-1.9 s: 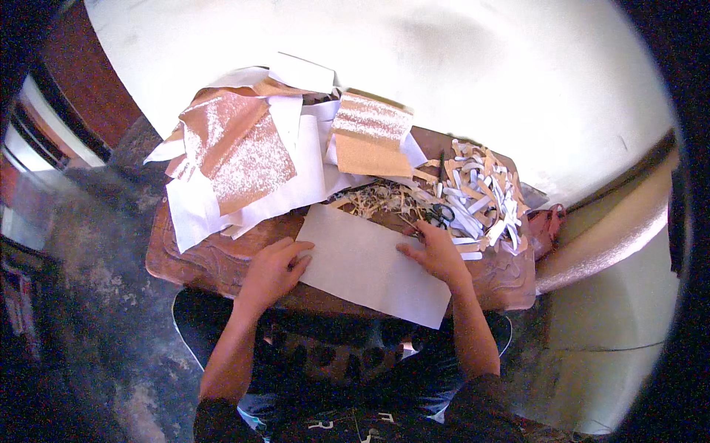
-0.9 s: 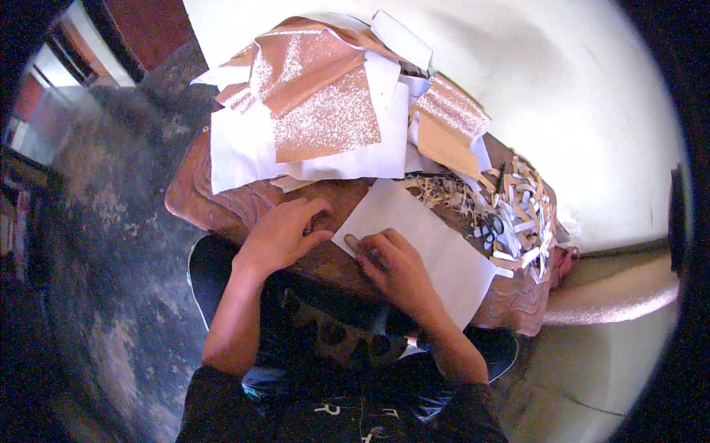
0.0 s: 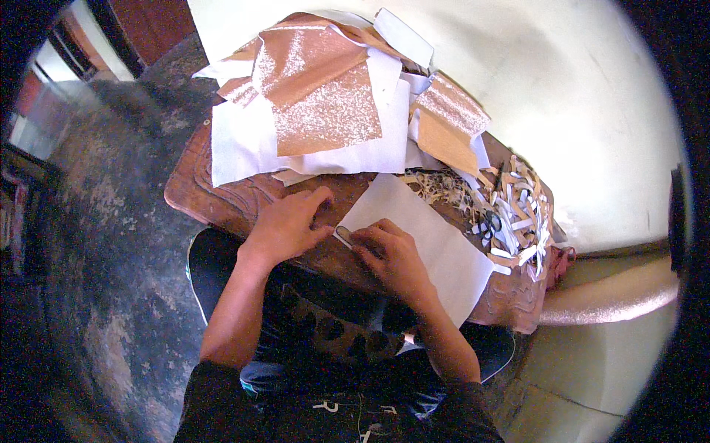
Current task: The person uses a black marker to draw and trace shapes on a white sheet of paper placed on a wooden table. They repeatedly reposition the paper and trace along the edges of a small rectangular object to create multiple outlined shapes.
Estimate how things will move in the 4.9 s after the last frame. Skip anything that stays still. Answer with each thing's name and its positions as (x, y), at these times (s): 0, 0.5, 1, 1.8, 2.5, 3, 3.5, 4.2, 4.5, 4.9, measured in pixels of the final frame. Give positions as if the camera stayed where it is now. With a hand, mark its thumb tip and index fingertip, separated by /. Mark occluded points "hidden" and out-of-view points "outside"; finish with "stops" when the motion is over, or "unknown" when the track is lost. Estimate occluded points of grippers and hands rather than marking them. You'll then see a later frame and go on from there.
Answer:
black marker with white cap: (498, 181) (498, 181) (498, 181) (498, 181) (498, 181) (498, 181) (498, 181) (529, 188) (450, 217) (412, 205)
left hand: (329, 229)/(327, 199) (329, 228)/(327, 199) (330, 228)/(327, 200) (328, 230)/(324, 199) (329, 280)/(352, 250) (335, 285)/(353, 250) (336, 283)/(356, 251) (342, 289)/(363, 252) (343, 289)/(360, 253) (343, 293)/(357, 255)
right hand: (360, 249)/(356, 238) (359, 248)/(355, 237) (373, 257)/(361, 244) (371, 261)/(360, 247) (367, 258)/(359, 244) (384, 246)/(382, 233) (505, 176)/(508, 181) (538, 177)/(523, 163) (448, 199)/(431, 204) (363, 211)/(361, 203)

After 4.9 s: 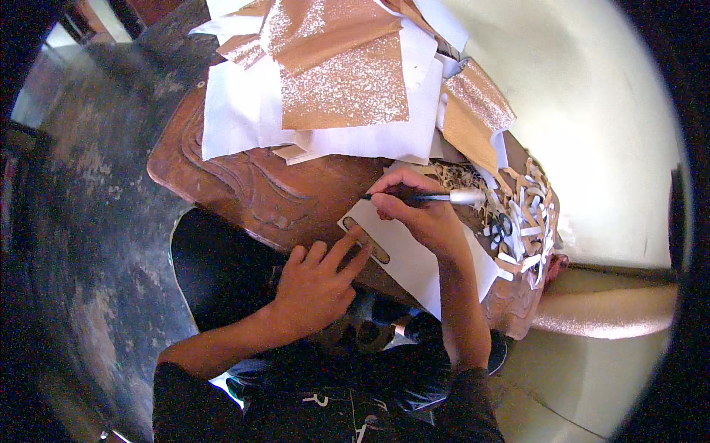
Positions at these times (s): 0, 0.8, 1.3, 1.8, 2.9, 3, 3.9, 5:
black marker with white cap: (425, 197) (409, 186) (408, 185) (399, 185) (383, 178) (383, 178) (383, 181) (411, 220)
left hand: (342, 288)/(361, 248) (349, 291)/(375, 254) (350, 293)/(373, 256) (351, 293)/(374, 258) (349, 292)/(374, 257) (350, 292)/(373, 257) (349, 292)/(374, 256) (346, 292)/(377, 250)
right hand: (375, 202)/(373, 191) (362, 207)/(362, 197) (362, 208)/(359, 197) (363, 215)/(364, 204) (356, 215)/(356, 204) (356, 216)/(357, 205) (356, 218)/(357, 205) (380, 242)/(379, 232)

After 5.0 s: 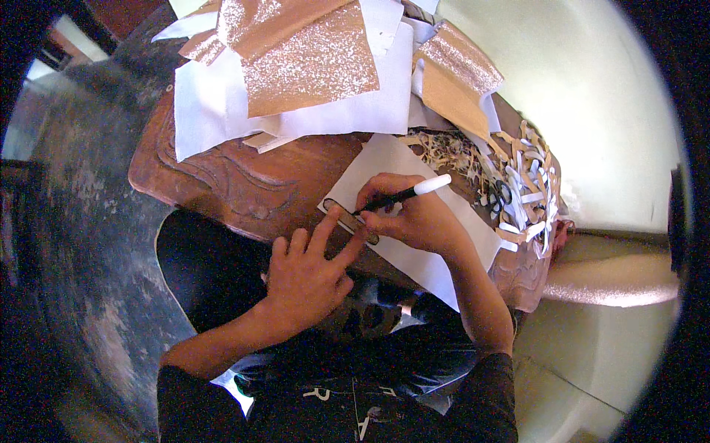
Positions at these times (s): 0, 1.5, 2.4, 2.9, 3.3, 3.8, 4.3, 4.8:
black marker with white cap: (402, 196) (428, 237) (428, 241) (427, 244) (439, 250) (457, 246) (459, 225) (431, 263)
left hand: (339, 278)/(366, 231) (335, 275)/(361, 231) (334, 275)/(365, 236) (334, 275)/(366, 237) (334, 274)/(368, 236) (335, 274)/(368, 233) (334, 273)/(367, 235) (330, 257)/(353, 225)
right hand: (367, 223)/(366, 212) (394, 247)/(394, 237) (389, 250)/(392, 238) (389, 250)/(392, 242) (397, 251)/(401, 243) (411, 239)/(422, 229) (413, 209)/(425, 205) (395, 245)/(408, 240)

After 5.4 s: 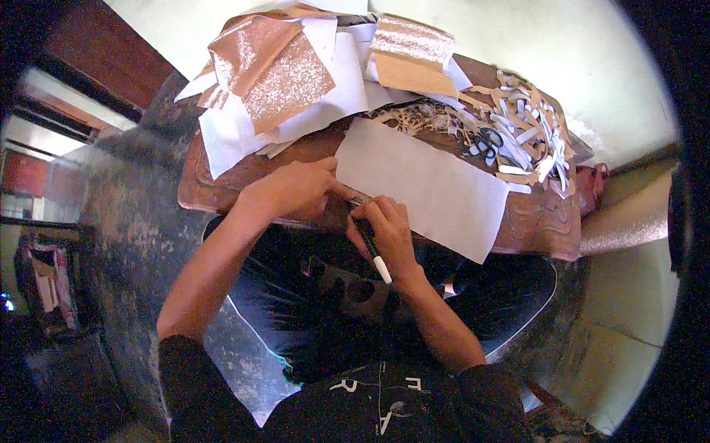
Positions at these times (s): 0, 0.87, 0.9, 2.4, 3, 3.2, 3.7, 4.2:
black marker with white cap: (371, 246) (369, 244) (369, 244) (372, 244) (391, 245) stops
left hand: (325, 195)/(358, 196) (319, 197)/(357, 197) (319, 197)/(357, 198) (324, 195)/(348, 193) (337, 212)/(352, 201) (333, 216)/(348, 199) (332, 223)/(358, 200) (335, 225)/(363, 201)
right hand: (356, 225)/(358, 215) (352, 224)/(357, 208) (352, 224)/(357, 208) (353, 216)/(359, 209) (367, 222)/(377, 217) (370, 223)/(378, 217) stops

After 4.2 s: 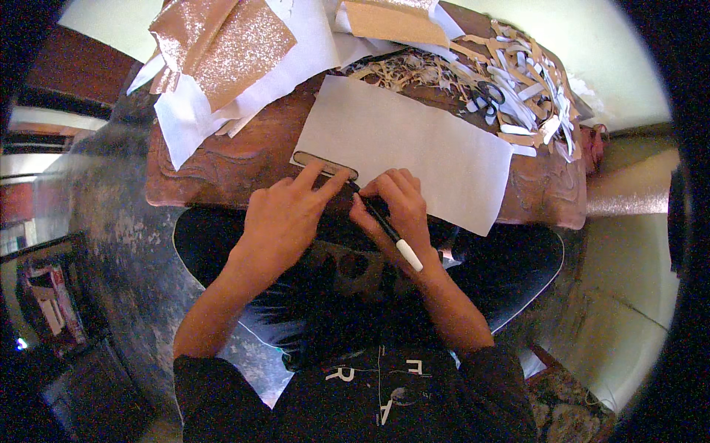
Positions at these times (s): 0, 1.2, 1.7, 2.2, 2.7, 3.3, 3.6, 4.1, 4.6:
black marker with white cap: (386, 226) (398, 222) (397, 220) (413, 216) (429, 153) (374, 134) (385, 154) (353, 159) (355, 161)
left hand: (314, 205)/(344, 174) (313, 210)/(342, 176) (310, 209)/(341, 175) (311, 217)/(341, 176) (344, 222)/(351, 173) (358, 227)/(354, 175) (357, 227)/(353, 175) (355, 224)/(359, 192) (357, 223)/(358, 203)
right hand: (356, 199)/(369, 195) (365, 196)/(378, 194) (365, 193)/(380, 191) (376, 188)/(389, 185) (376, 149)/(383, 140) (334, 161)/(331, 147) (341, 167)/(334, 152) (322, 164)/(311, 147) (329, 164)/(309, 150)

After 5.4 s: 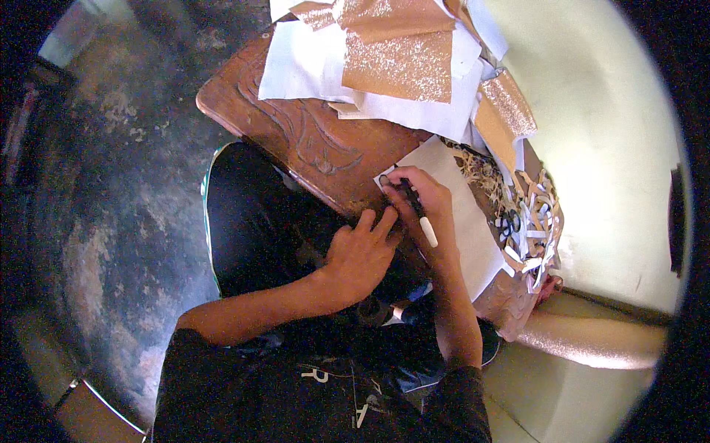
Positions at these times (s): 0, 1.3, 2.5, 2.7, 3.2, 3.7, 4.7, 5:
black marker with white cap: (417, 207) (443, 220) (435, 224) (437, 223) (435, 207) (431, 195) (427, 177) (430, 173)
left hand: (385, 251)/(391, 233) (384, 261)/(401, 230) (386, 266)/(399, 237) (387, 265)/(400, 236) (388, 263)/(405, 234) (389, 261)/(403, 232) (388, 260)/(407, 226) (388, 258)/(406, 222)
right hand: (389, 189)/(392, 178) (402, 213)/(411, 205) (405, 217)/(409, 209) (405, 216)/(408, 209) (403, 210)/(408, 205) (398, 200)/(403, 194) (387, 185)/(393, 181) (389, 182)/(395, 179)

